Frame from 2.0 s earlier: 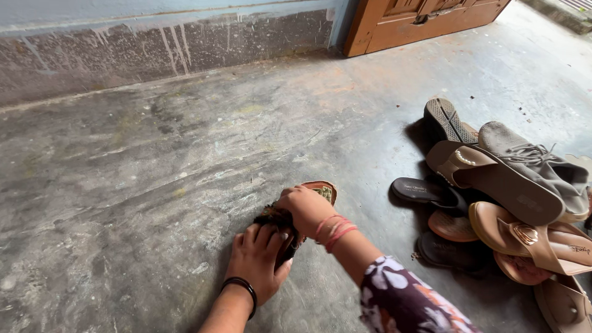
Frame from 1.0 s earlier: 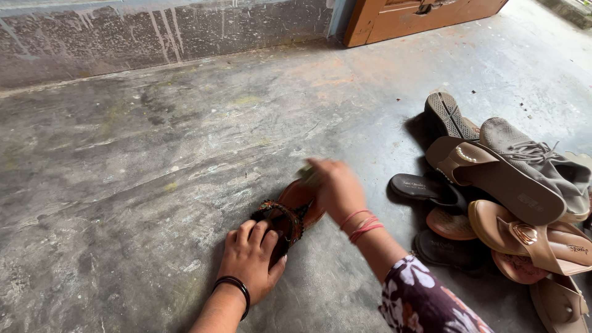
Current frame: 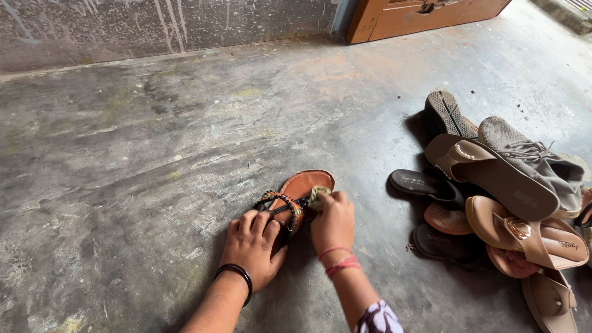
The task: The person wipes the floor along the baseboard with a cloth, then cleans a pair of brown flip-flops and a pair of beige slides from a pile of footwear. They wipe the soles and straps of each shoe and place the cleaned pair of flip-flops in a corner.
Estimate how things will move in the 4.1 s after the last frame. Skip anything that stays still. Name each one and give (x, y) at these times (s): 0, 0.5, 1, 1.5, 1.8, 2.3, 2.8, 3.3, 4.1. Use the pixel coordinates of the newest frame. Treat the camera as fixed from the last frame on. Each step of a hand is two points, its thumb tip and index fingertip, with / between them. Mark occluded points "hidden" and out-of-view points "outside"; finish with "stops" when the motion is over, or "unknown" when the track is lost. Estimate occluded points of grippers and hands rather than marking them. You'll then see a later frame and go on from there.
green cloth: (318, 196) (321, 191) hidden hidden hidden (325, 194) (240, 210) (234, 253) (249, 246)
brown sandal with beaded strap: (290, 203) (291, 204) (291, 206) (292, 204) (291, 204) (289, 189) (288, 207) (291, 208) (292, 203)
left hand: (283, 248)/(276, 224) (284, 251)/(276, 225) (280, 256)/(274, 217) (282, 254)/(272, 211) (280, 253)/(269, 216) (280, 228)/(271, 201) (229, 213)/(224, 199) (257, 229)/(254, 209) (259, 217)/(256, 213)
right hand: (326, 211)/(318, 192) (331, 204)/(319, 187) (309, 221)/(300, 212) (310, 224)/(301, 217) (308, 219)/(297, 208) (331, 203)/(328, 188) (299, 208)/(299, 199) (281, 258)/(277, 239) (277, 256)/(279, 222)

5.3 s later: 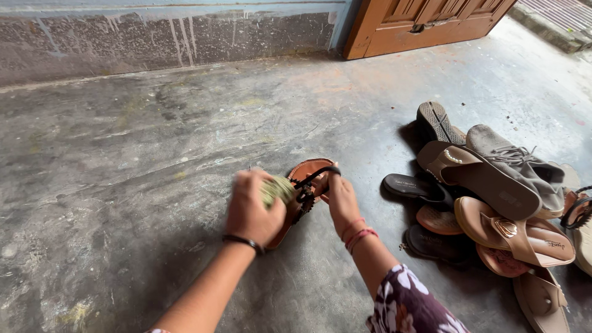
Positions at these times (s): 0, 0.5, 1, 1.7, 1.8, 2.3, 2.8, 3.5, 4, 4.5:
green cloth: (276, 191) (281, 199) (286, 207) (278, 211) (280, 204) (273, 223) (275, 232) (280, 223) (283, 217) (386, 167)
brown sandal with beaded strap: (300, 197) (299, 192) (294, 193) (284, 192) (284, 190) (281, 191) (280, 190) (241, 159) (232, 158) (232, 158)
left hand: (275, 195)/(269, 182) (289, 214)/(293, 210) (276, 220)/(274, 206) (268, 221)/(269, 205) (273, 213)/(274, 199) (264, 233)/(265, 219) (268, 249)/(270, 227) (259, 202)/(238, 202) (291, 219)/(275, 209) (384, 177)/(387, 157)
right hand: (336, 166)/(321, 190) (323, 167)/(316, 189) (303, 185)/(298, 181) (290, 184)/(289, 179) (288, 182)/(290, 179) (289, 185)/(290, 179) (288, 184)/(289, 179) (249, 200)/(243, 190) (319, 199)/(310, 190) (453, 176)/(447, 175)

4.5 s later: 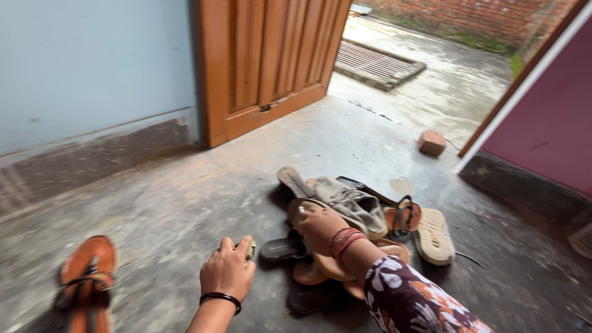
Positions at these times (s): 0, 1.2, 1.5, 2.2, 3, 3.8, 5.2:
green cloth: (248, 250) (285, 229) (255, 242) outside outside (207, 317) (187, 309)
brown sandal with beaded strap: (402, 218) (392, 217) (381, 199) (207, 317) (217, 321) (213, 312) (195, 297)
left hand: (248, 261)/(247, 239) (287, 240)/(284, 220) (260, 249)/(253, 232) (158, 330)/(152, 312) outside/(193, 323) (206, 327)/(211, 303) (181, 326)/(185, 299)
right hand: (309, 236)/(306, 235) (407, 199)/(411, 195) (370, 176)/(369, 165) outside outside (225, 313)/(209, 314) (211, 299)/(199, 289)

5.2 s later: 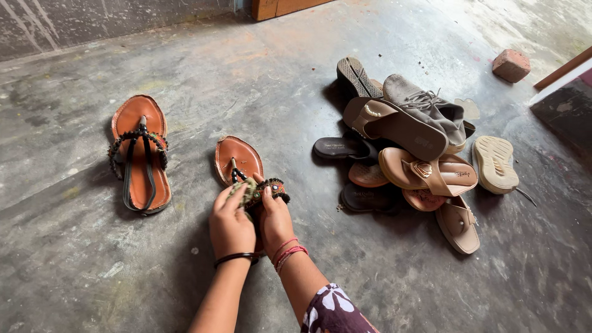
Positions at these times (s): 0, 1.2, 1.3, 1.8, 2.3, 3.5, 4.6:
green cloth: (246, 192) (234, 199) (238, 193) (255, 168) (246, 202) (260, 198) (252, 190)
brown sandal with beaded strap: (248, 185) (242, 187) (242, 187) (240, 179) (239, 187) (238, 192) (233, 192)
left hand: (240, 206)/(245, 182) (233, 210)/(229, 190) (236, 203)/(235, 185) (251, 189)/(253, 161) (231, 228)/(243, 201) (258, 210)/(253, 192) (232, 207)/(235, 200)
right hand: (268, 188)/(254, 177) (262, 186)/(249, 174) (262, 185)/(248, 173) (266, 183)/(249, 184) (272, 186)/(250, 178) (271, 207)/(260, 189) (266, 208)/(252, 191)

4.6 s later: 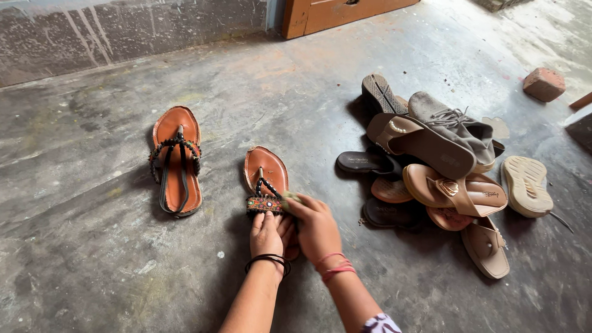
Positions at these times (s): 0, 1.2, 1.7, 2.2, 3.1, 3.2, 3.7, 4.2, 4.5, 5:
green cloth: (288, 198) (297, 182) (300, 178) (305, 168) (270, 169) (283, 160) (282, 187) (293, 158) (285, 177) (275, 185)
left hand: (267, 213)/(269, 206) (280, 233)/(266, 217) (280, 228)/(265, 211) (278, 227)/(263, 210) (278, 224)/(262, 210) (278, 225)/(262, 209) (278, 225)/(262, 211) (276, 226)/(261, 211) stops
right hand: (300, 216)/(288, 199) (311, 200)/(299, 184) (313, 197)/(301, 182) (319, 186)/(306, 168) (292, 180)/(272, 174) (305, 171)/(286, 165) (298, 176)/(288, 179) (304, 177)/(290, 165) (290, 205)/(276, 187) (290, 210)/(273, 196)

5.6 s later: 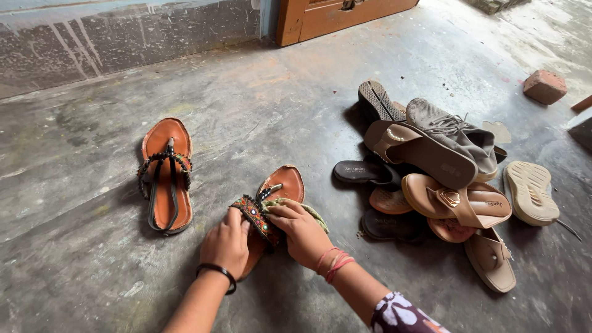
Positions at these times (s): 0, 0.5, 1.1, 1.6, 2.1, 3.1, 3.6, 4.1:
green cloth: (294, 207) (269, 211) (214, 220) (186, 250) (265, 267) (241, 219) (245, 227) (241, 224)
brown sandal with beaded strap: (265, 215) (256, 218) (263, 233) (261, 225) (262, 210) (269, 195) stops
left hand: (246, 224)/(238, 221) (237, 222)/(227, 219) (225, 228)/(209, 204) (186, 254)/(182, 241) (257, 228)/(259, 217) (278, 275)/(259, 223) (276, 282)/(255, 230) (281, 271)/(254, 225)
right hand: (287, 231)/(266, 216) (296, 233)/(267, 221) (241, 226)/(229, 226) (249, 217)/(248, 214) (268, 189)/(259, 194) (276, 177)/(264, 183) (273, 179)/(262, 185) (272, 181)/(262, 186)

